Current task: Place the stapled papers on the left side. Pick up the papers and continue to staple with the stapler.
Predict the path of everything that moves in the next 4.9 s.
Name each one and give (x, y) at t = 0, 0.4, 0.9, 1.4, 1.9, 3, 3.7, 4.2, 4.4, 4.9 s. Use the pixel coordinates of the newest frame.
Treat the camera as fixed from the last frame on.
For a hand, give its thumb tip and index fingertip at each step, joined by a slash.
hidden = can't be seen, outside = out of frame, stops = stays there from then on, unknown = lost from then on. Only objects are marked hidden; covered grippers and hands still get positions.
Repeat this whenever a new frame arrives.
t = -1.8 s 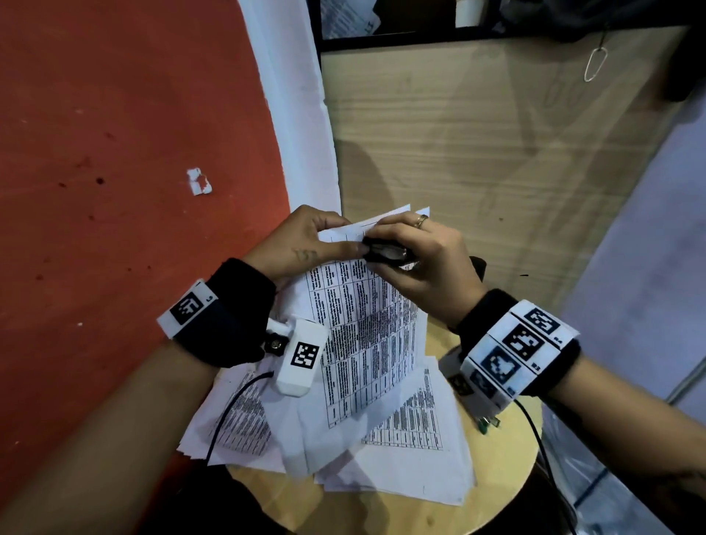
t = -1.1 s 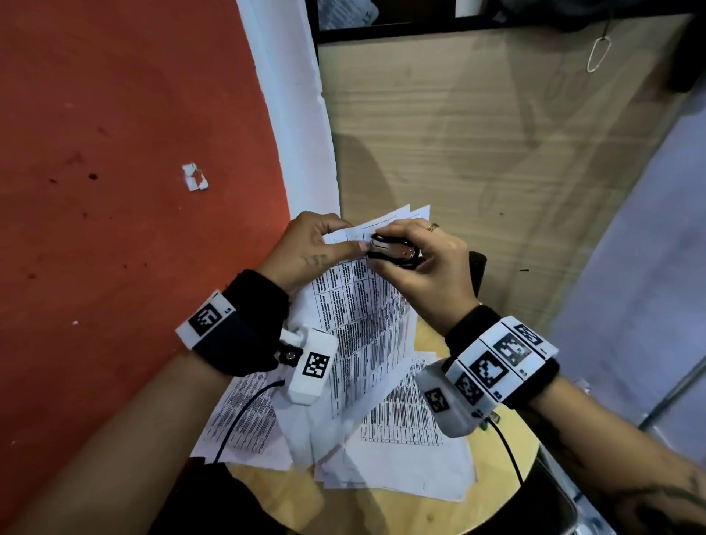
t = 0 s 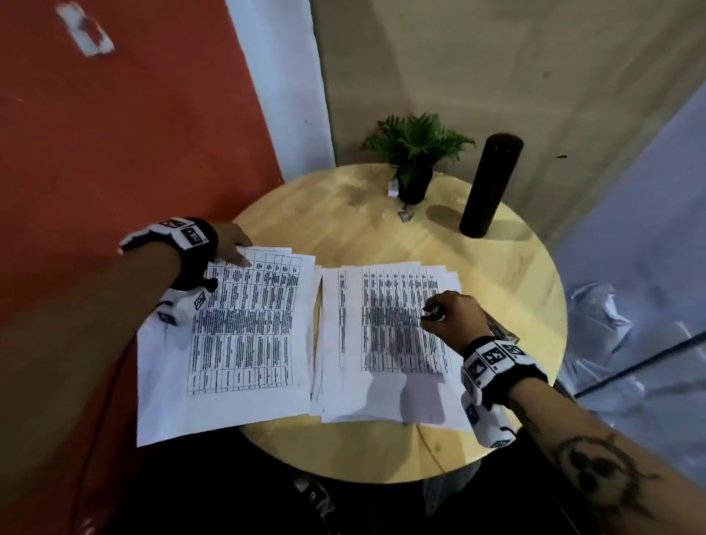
small black stapler: (432, 313) (429, 328) (441, 324) (442, 323) (441, 324) (450, 258) (464, 153) (510, 120) (524, 99) (404, 72)
set of printed sheets: (392, 342) (392, 342) (392, 342) (392, 342) (390, 334) (393, 270) (361, 219) (373, 250) (363, 254) (389, 307)
left hand: (252, 261)/(246, 244) (257, 254)/(256, 250) (362, 294)/(334, 287) (366, 301)/(328, 283) (364, 289)/(324, 291) (335, 260)/(330, 242) (329, 150)/outside (323, 111)/(306, 115) (340, 79)/(297, 110) (336, 66)/(279, 84)
right hand: (423, 319)/(426, 310) (419, 335)/(424, 328) (423, 329)/(432, 324) (420, 329)/(430, 326) (420, 329)/(431, 324) (427, 267)/(439, 247) (420, 210)/(420, 144) (433, 217)/(426, 116) (433, 210)/(427, 95) (373, 111)/outside

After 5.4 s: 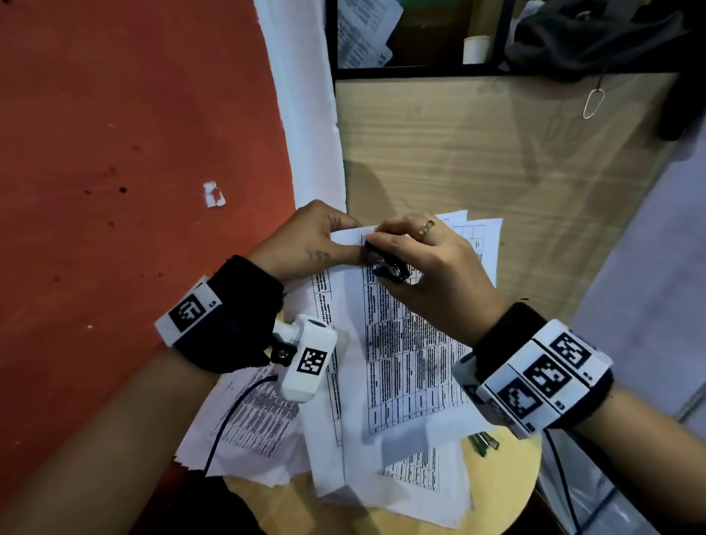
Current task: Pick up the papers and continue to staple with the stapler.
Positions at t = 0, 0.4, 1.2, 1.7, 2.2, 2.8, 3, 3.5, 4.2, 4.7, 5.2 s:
small black stapler: (387, 264) (385, 263) (383, 262) (397, 246) (393, 244) (414, 291) (415, 282) (406, 276) (412, 262) (394, 264) (393, 266)
set of printed sheets: (397, 344) (388, 337) (370, 338) (386, 314) (380, 299) (356, 315) (355, 321) (364, 318) (387, 328) (398, 335) (396, 337)
left hand: (381, 259)/(370, 260) (387, 258)/(373, 249) (365, 263)/(372, 250) (371, 246)/(375, 237) (383, 225)/(364, 239) (349, 251)/(336, 249) (342, 259)/(339, 255) (362, 267)/(353, 240) (384, 259)/(368, 260) (391, 248)/(386, 244) (390, 256)/(372, 263)
right hand: (385, 268)/(370, 236) (383, 265)/(368, 237) (374, 261)/(365, 243) (373, 255)/(373, 227) (372, 251)/(376, 226) (402, 303)/(402, 277) (405, 299)/(403, 269) (392, 298)/(386, 263) (394, 278)/(396, 243) (391, 268)/(377, 241) (384, 262)/(376, 243)

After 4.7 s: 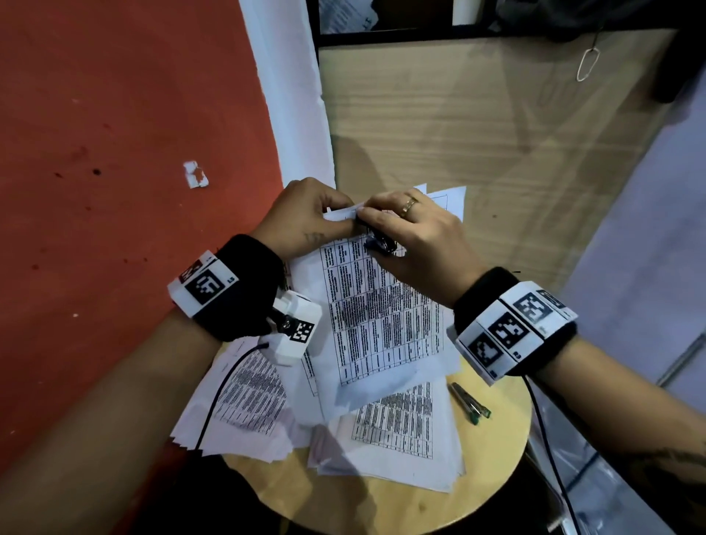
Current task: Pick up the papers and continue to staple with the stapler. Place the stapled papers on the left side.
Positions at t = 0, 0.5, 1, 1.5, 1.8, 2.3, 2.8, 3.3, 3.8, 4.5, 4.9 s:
small black stapler: (378, 238) (378, 240) (380, 234) (387, 218) (402, 223) (425, 324) (417, 375) (423, 395) (429, 397) (429, 384) (418, 329)
set of printed sheets: (377, 309) (374, 309) (364, 307) (349, 286) (324, 270) (277, 327) (275, 367) (260, 422) stops
set of printed sheets: (392, 432) (392, 432) (392, 432) (392, 432) (392, 432) (392, 432) (392, 432) (392, 432) (392, 432) (400, 324) (392, 310)
left hand: (374, 220)/(370, 217) (373, 229)/(355, 238) (370, 229)/(367, 226) (365, 209)/(357, 213) (335, 211)/(322, 224) (288, 255)/(282, 249) (269, 326)/(268, 322) (285, 329)/(292, 316) (371, 380)/(343, 364) (364, 360)/(358, 355) (357, 337)/(353, 329)
right hand: (376, 242)/(360, 215) (368, 236)/(359, 216) (368, 237)/(363, 215) (360, 227)/(370, 201) (370, 227)/(384, 208) (411, 333)/(417, 323) (404, 384)/(409, 376) (407, 403)/(417, 394) (415, 403)/(421, 397) (414, 392)/(420, 380) (411, 346)/(408, 325)

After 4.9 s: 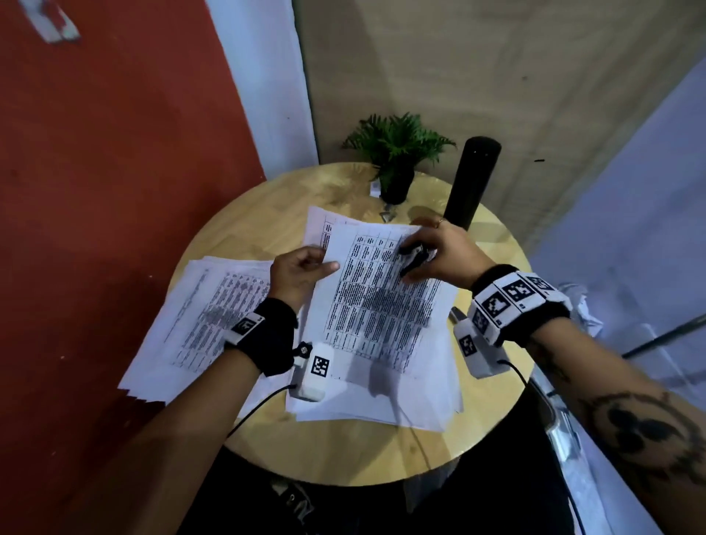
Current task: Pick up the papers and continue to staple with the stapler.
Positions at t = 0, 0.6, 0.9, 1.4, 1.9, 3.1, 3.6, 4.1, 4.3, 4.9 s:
small black stapler: (415, 257) (403, 207) (421, 169) (467, 140) (455, 140) (281, 146) (281, 114) (329, 56) (384, 145) (390, 164)
set of printed sheets: (370, 298) (337, 253) (335, 269) (342, 270) (327, 263) (288, 402) (291, 372) (305, 239) (279, 228) (297, 251)
left hand: (334, 269)/(327, 260) (332, 207)/(295, 150) (308, 154)/(289, 142) (266, 143)/(238, 103) (249, 103)/(254, 128) (212, 80)/(202, 139) (218, 99)/(219, 83) (205, 56)/(209, 118) (199, 84)/(201, 81) (270, 142)/(268, 133)
right hand: (405, 281)/(401, 252) (381, 248)/(373, 193) (381, 239)/(372, 156) (383, 236)/(390, 117) (385, 230)/(390, 116) (280, 152)/(188, 60) (233, 139)/(195, 40) (279, 86)/(290, 20) (354, 162)/(367, 129) (375, 212)/(359, 152)

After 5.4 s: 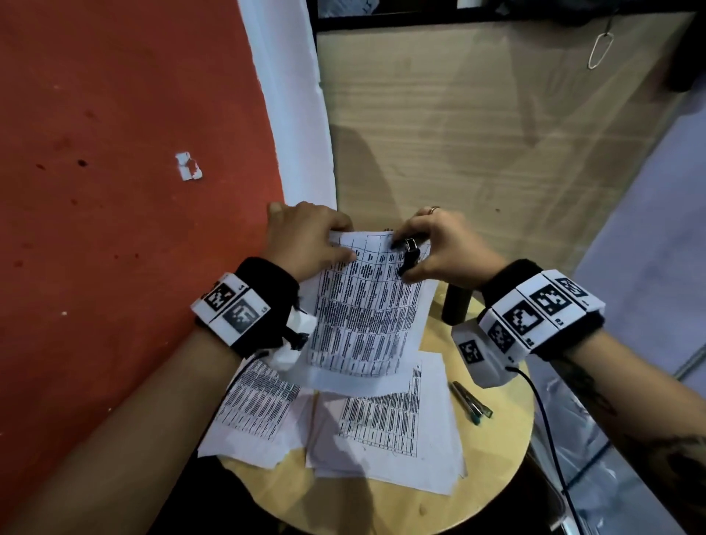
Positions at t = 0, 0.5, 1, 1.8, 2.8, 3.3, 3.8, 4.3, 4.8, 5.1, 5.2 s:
small black stapler: (409, 254) (403, 252) (387, 251) (379, 259) (394, 245) (397, 238) (402, 234) (406, 228) (413, 273) (397, 284) (396, 284)
set of printed sheets: (362, 311) (356, 312) (370, 327) (360, 326) (367, 327) (365, 326) (371, 324) (360, 320) (320, 313) (310, 312) (312, 315)
left hand: (361, 248)/(350, 229) (375, 256)/(362, 259) (376, 257)/(360, 262) (361, 264)/(366, 261) (373, 244)/(376, 237) (375, 244)/(374, 235) (374, 246)/(373, 241) (366, 241)/(360, 237) (327, 242)/(319, 238) (307, 242)/(308, 235) (301, 242)/(302, 235)
right hand: (400, 281)/(389, 243) (393, 271)/(389, 238) (382, 261)/(375, 228) (376, 258)/(366, 244) (377, 253)/(377, 223) (374, 253)/(382, 217) (368, 236)/(377, 242) (380, 227)/(382, 240) (405, 280)/(399, 275) (369, 282)/(377, 277) (367, 281)/(378, 280)

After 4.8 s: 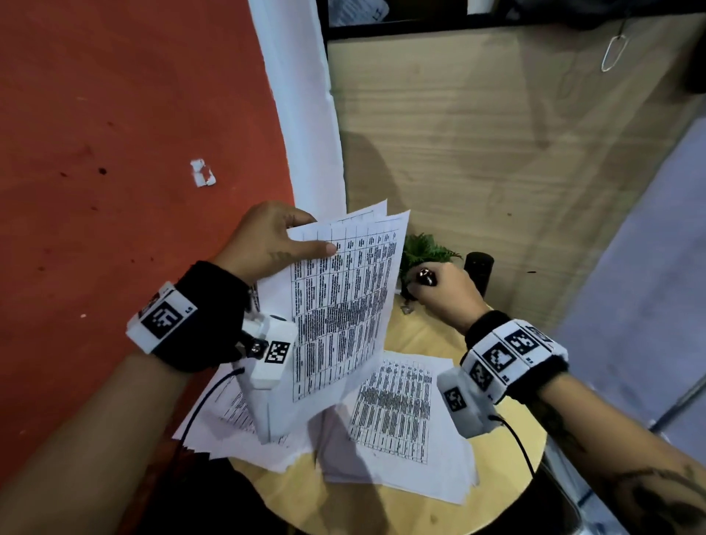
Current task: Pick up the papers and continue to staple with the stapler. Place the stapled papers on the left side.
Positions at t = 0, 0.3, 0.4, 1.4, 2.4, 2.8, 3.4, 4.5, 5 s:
small black stapler: (424, 278) (408, 289) (407, 289) (366, 379) (441, 437) hidden hidden (423, 274) (396, 269)
set of printed sheets: (331, 318) (322, 317) (324, 320) (256, 405) (237, 394) stops
set of printed sheets: (395, 419) (395, 419) (395, 419) (395, 419) (395, 419) (408, 346) (411, 325) (380, 326) (352, 336)
left hand: (339, 248)/(331, 243) (319, 248)/(320, 241) (313, 248)/(314, 241) (236, 367)/(236, 353) (361, 377)/(342, 366) (378, 379)/(360, 383) (353, 364)/(349, 358) (344, 318)/(341, 314) (336, 293)/(305, 257)
right hand: (416, 285)/(410, 280) (380, 286)/(388, 282) (377, 286)/(389, 285) (349, 379)/(351, 381) (428, 442)/(436, 454) (429, 440)/(433, 452) (435, 426)/(441, 435) (406, 280)/(413, 234) (379, 285)/(385, 282)

